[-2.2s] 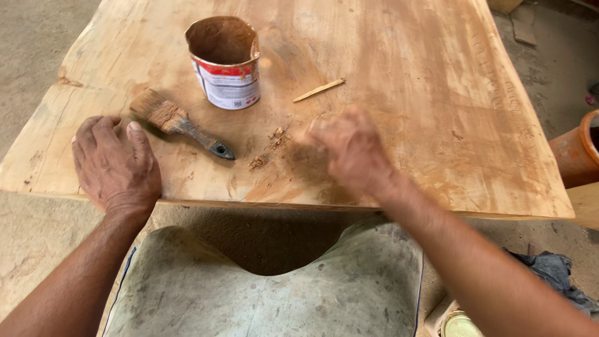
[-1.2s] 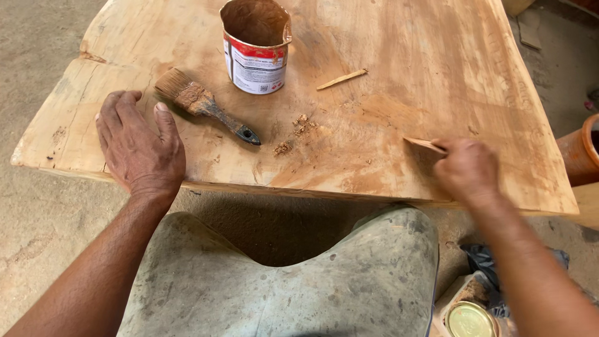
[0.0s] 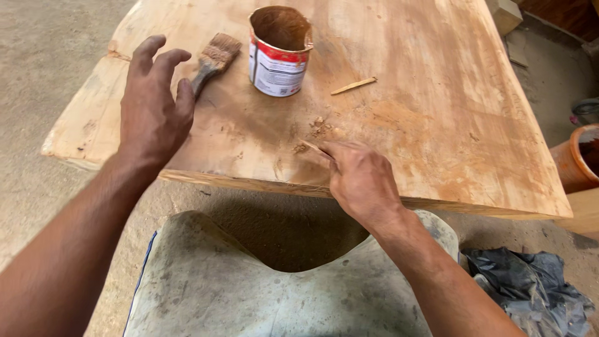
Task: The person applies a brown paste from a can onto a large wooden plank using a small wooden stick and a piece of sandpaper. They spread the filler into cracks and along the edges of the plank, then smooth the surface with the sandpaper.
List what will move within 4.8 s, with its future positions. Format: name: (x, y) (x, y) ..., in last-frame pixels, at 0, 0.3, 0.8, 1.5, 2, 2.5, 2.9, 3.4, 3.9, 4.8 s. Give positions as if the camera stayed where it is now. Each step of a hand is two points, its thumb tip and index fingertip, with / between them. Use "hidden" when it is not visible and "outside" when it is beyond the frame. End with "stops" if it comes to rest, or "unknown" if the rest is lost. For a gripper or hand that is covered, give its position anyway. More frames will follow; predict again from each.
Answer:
flat paste-stained scraper: (318, 151) (295, 156) (144, 140) (124, 131) (159, 134) (153, 153) (155, 152) (130, 167) (239, 163) (282, 157)
left hand: (186, 87)/(185, 63) (62, 180)/(42, 159) (70, 267)/(36, 281) (104, 241)/(40, 287) (111, 241)/(41, 287) (116, 241)/(43, 286) (115, 239)/(41, 285) (113, 240)/(37, 288) (38, 261)/(4, 292) (83, 246)/(30, 281)
right hand: (336, 163)/(323, 151) (318, 165)/(297, 155) (156, 151)/(143, 141) (141, 131)/(126, 129) (169, 121)/(149, 123) (155, 167)/(140, 155) (183, 169)/(155, 161) (144, 172)/(129, 169) (271, 165)/(248, 159) (303, 163)/(286, 152)

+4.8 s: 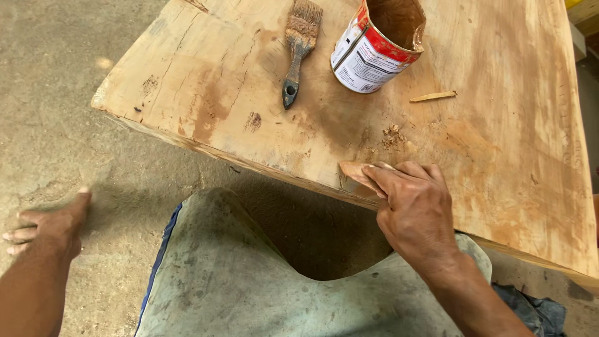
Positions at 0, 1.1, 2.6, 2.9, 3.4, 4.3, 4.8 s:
flat paste-stained scraper: (363, 175) (185, 37) (207, 120) (180, 67) (244, 118) (229, 78) (262, 88)
left hand: (86, 196)/(17, 220) (111, 199)/(3, 225) (115, 199)/(9, 222) (115, 201)/(6, 225) stops
right hand: (386, 188)/(368, 171) (217, 41)/(204, 47) (225, 117)/(210, 116) (210, 73)/(187, 70) (278, 103)/(265, 102) (254, 75)/(239, 79) (278, 91)/(259, 91)

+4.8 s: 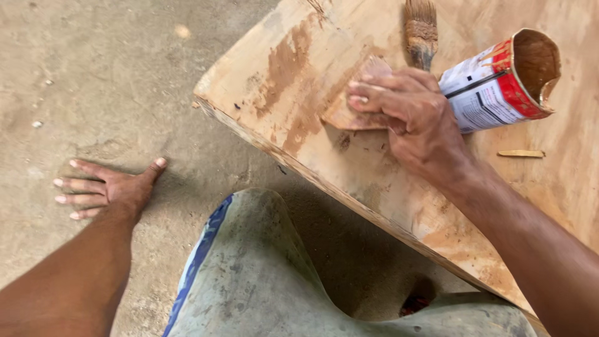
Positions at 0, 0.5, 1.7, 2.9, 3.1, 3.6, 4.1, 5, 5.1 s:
flat paste-stained scraper: (356, 101) (337, 107) (358, 61) (285, 37) (300, 157) (484, 276) (577, 262) (472, 195) (471, 203)
left hand: (163, 166)/(67, 168) (162, 167)/(64, 168) (166, 166)/(70, 168) (164, 166)/(68, 166) (162, 165)/(63, 164) (132, 179)/(92, 172) (207, 203)/(200, 190) (401, 181)/(389, 151) (398, 177)/(384, 147)
right hand: (371, 108)/(352, 104) (357, 104)/(336, 95) (377, 82)/(355, 73) (318, 50)/(293, 43) (321, 166)/(301, 149) (494, 274)/(473, 269) (577, 267)/(574, 270) (499, 219)/(478, 195) (492, 223)/(472, 202)

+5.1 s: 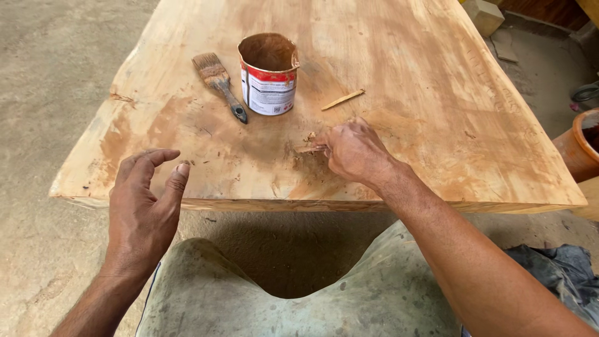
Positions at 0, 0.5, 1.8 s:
flat paste-stained scraper: (312, 148) (361, 115) (438, 96)
left hand: (182, 169)/(175, 158) (194, 174)/(186, 161) (360, 34)/(347, 37)
right hand: (333, 150)/(315, 147) (364, 110)/(367, 110) (452, 92)/(447, 93)

